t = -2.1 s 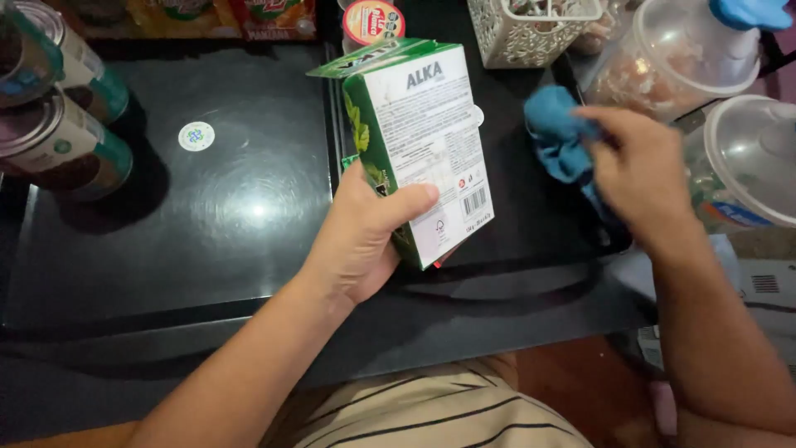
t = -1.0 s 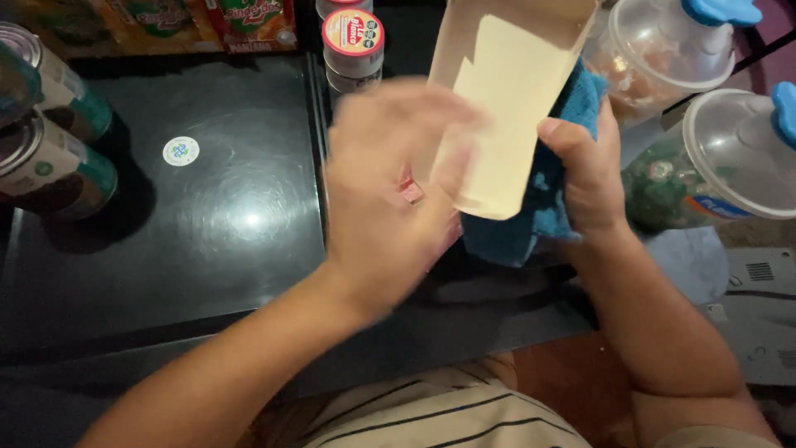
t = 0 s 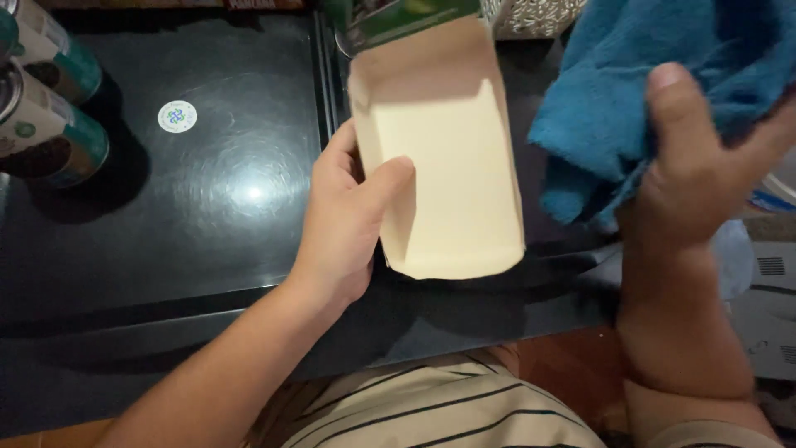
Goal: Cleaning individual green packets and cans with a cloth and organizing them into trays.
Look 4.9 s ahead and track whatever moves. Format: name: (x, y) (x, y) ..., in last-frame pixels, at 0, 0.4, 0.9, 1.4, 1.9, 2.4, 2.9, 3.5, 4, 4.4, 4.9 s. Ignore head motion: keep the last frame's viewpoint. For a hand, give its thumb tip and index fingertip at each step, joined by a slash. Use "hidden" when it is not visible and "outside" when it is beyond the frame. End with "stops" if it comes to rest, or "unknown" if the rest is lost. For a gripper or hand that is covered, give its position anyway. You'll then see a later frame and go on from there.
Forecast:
green ALKA cardboard display box: (435, 143) (411, 141) (460, 122) (443, 139) (435, 125) (381, 130) (418, 117) (377, 95) (437, 91) (348, 80) (228, 72)
blue cleaning cloth: (628, 100) (506, 135) (460, 186) (476, 157) (445, 185) (460, 220) (595, 150) (438, 175) (554, 134) (605, 45) (557, 118)
left hand: (404, 165)/(406, 128) (399, 190)/(413, 131) (438, 185)/(453, 137) (423, 160)/(454, 128) (372, 130)/(473, 132) (340, 123)/(411, 95) (371, 127)/(393, 91) (369, 143)/(466, 133) (511, 260)/(499, 130) (419, 151)/(423, 141) (330, 135)/(344, 146)
right hand: (674, 79)/(794, 46) (538, 116)/(550, 25) (430, 239)/(426, 118) (458, 178)/(455, 92) (441, 212)/(415, 138) (431, 273)/(427, 155) (555, 188)/(557, 81) (450, 270)/(430, 182) (536, 124)/(564, 35) (596, 79)/outside (427, 270)/(375, 166)

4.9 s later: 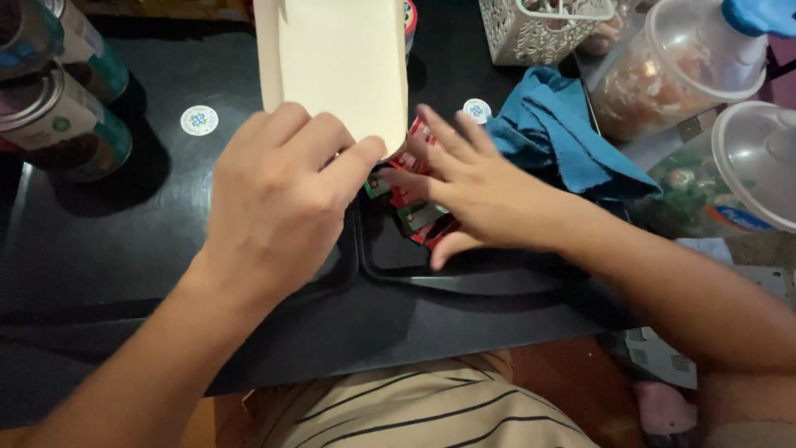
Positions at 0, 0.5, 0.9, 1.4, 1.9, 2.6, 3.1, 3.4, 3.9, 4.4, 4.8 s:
green ALKA cardboard display box: (336, 68) (329, 66) (362, 69) (485, 102) (525, 130) (514, 132) stops
blue cleaning cloth: (562, 137) (562, 137) (562, 137) (573, 106) (641, 186) (674, 213) (656, 217) (663, 219) (642, 197) (623, 224) (635, 199)
red ALKA packet: hidden hidden hidden hidden (405, 154) (469, 139) (579, 183) (591, 184) (609, 186) (618, 183) (547, 96)
red ALKA packet: (438, 231) (455, 232) (446, 224) (434, 213) (423, 202) stops
green ALKA packet: (423, 215) (438, 210) (401, 190) (407, 191) (414, 191) stops
left hand: (353, 139)/(366, 150) (346, 156)/(370, 154) (377, 155)/(394, 161) (504, 217)/(499, 207) (532, 213)/(527, 216) (462, 140)/(442, 139) (558, 165)/(562, 164) (665, 210)/(702, 209) (582, 180)/(585, 163) (579, 148)/(592, 143) (504, 81)/(529, 85)
right hand: (431, 273)/(386, 172) (462, 253)/(414, 148) (387, 214)/(393, 136) (548, 161)/(546, 124) (652, 202)/(656, 193) (708, 222)/(685, 217) (729, 207)/(740, 229) (631, 233)/(687, 209) (571, 242)/(578, 202) (602, 245)/(600, 236) (569, 244)/(555, 207)

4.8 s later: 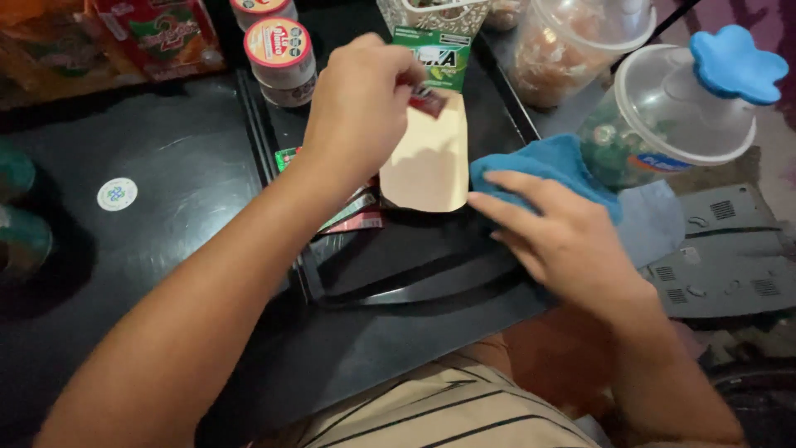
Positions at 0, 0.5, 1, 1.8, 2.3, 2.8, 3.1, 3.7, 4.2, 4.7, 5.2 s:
blue cleaning cloth: (547, 174) (546, 178) (546, 178) (526, 190) (536, 202) (539, 190) (542, 191) (543, 197) (543, 196) (533, 198) (534, 191)
red ALKA packet: (423, 101) (426, 128) (400, 118) stops
red ALKA packet: (324, 154) (324, 154) (325, 135) (328, 104) (395, 155) (474, 215) (482, 190) (436, 150) (430, 139) (408, 136) (408, 136)
red ALKA packet: (327, 202) (327, 202) (327, 202) (327, 202) (327, 202) (327, 202) (327, 202) (327, 202) (327, 202) (327, 202) (342, 113)
left hand: (395, 88)/(421, 86) (412, 148)/(416, 153) (382, 103)/(395, 106) (305, 119)/(299, 130) (452, 224)/(481, 199) (457, 208)/(467, 181) (473, 208)/(448, 129) (394, 139)/(415, 153) (396, 133)/(406, 136) (341, 106)/(346, 109) (322, 140)/(307, 150)
right hand: (499, 231)/(474, 199) (497, 222)/(453, 213) (497, 225)/(452, 209) (540, 181)/(562, 190) (470, 282)/(461, 207) (493, 233)/(481, 217) (493, 220)/(502, 220) (462, 239)/(456, 224) (458, 246)/(454, 227) (454, 247)/(450, 224) (494, 224)/(486, 201)

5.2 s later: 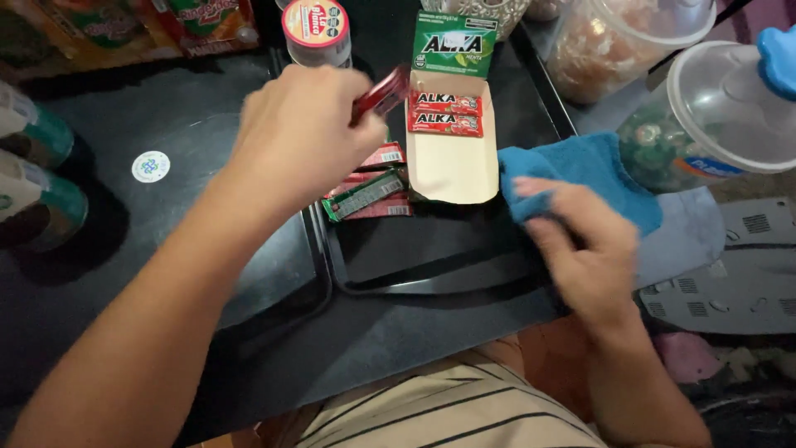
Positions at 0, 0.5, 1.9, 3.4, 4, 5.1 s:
blue cleaning cloth: (578, 184) (594, 190) (586, 192) (577, 194) (579, 185) (574, 188)
red ALKA packet: (382, 93) hidden (518, 203) (517, 199) (454, 146) (437, 139)
left hand: (359, 120)/(343, 130) (513, 238)/(509, 236) (532, 211)/(517, 206) (486, 198)/(496, 199) (416, 128)/(427, 133) (424, 123)/(439, 115)
right hand: (528, 216)/(523, 192) (517, 248)/(541, 169) (511, 238)/(518, 217) (535, 219)/(550, 211) (481, 240)/(477, 197) (488, 222)/(483, 199)

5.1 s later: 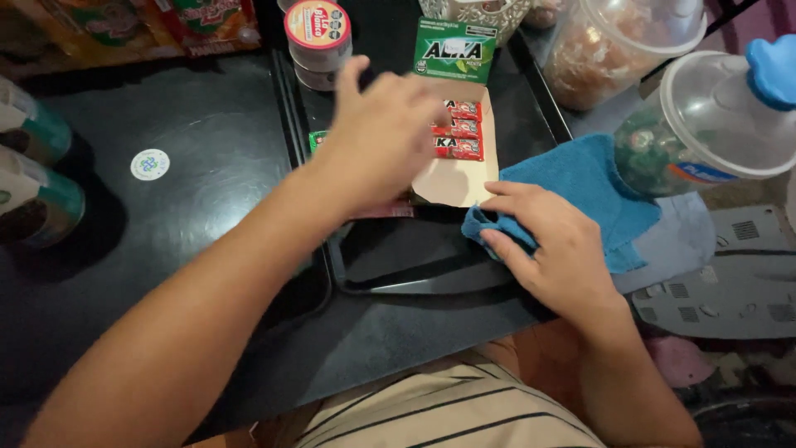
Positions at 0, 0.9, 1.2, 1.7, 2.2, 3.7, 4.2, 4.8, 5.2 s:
blue cleaning cloth: (575, 197) (559, 203) (563, 199) (575, 202) (581, 192) (578, 203) (574, 202) stops
red ALKA packet: hidden (368, 123) (476, 141) (460, 266) (491, 222) (463, 188) (459, 175) (446, 173) (446, 173)
left hand: (424, 131)/(439, 123) (333, 131)/(344, 131) (454, 170)/(451, 143) (487, 227)/(475, 230) (468, 223)/(468, 209) (459, 180)/(446, 165) (462, 202)/(447, 188) (373, 220)/(367, 191) (375, 203)/(374, 199)
right hand: (489, 230)/(484, 207) (594, 185)/(574, 185) (631, 191)/(607, 190) (483, 256)/(478, 232) (531, 208)/(542, 216) (502, 234)/(514, 248) (476, 237)/(475, 231) (479, 234)/(476, 226) (483, 229)/(481, 219)

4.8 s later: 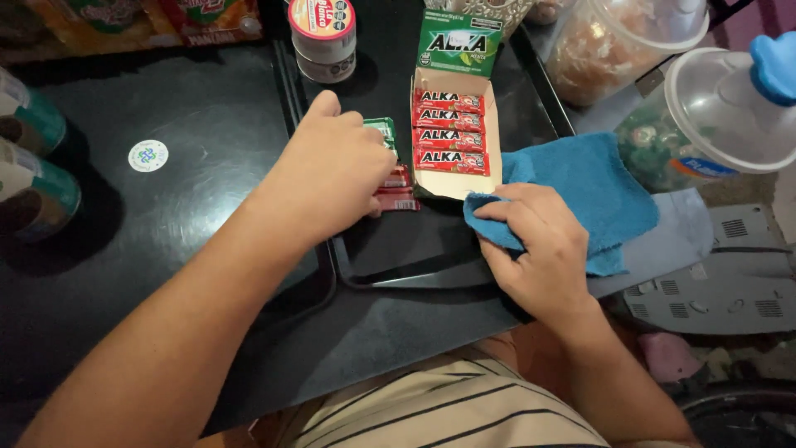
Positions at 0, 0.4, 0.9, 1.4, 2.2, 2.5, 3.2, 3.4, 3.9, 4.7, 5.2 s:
red ALKA packet: (397, 200) (397, 204) (459, 261) (503, 270) (488, 202) (497, 237) (462, 172) (470, 178) (449, 175) stops
red ALKA packet: (396, 178) (396, 178) (396, 178) (396, 178) (396, 178) (396, 178) (396, 178) (396, 178) (387, 177) (477, 213) (526, 236)
left hand: (375, 209)/(370, 179) (378, 191)/(376, 187) (496, 226)/(485, 248) (498, 236)/(487, 256) (503, 218)/(508, 211) (510, 245)/(509, 241) (447, 163)/(444, 153) (463, 190)/(448, 185) (375, 157)/(371, 159) (466, 242)/(487, 218) (508, 231)/(541, 229)
right hand: (481, 222)/(479, 214) (486, 217)/(484, 206) (472, 244)/(492, 217) (506, 265)/(512, 244) (541, 286)/(533, 207) (495, 229)/(505, 220) (543, 202)/(540, 223) (526, 210)/(530, 214) (518, 213)/(517, 210) (561, 240)/(541, 198) (503, 237)/(510, 235)

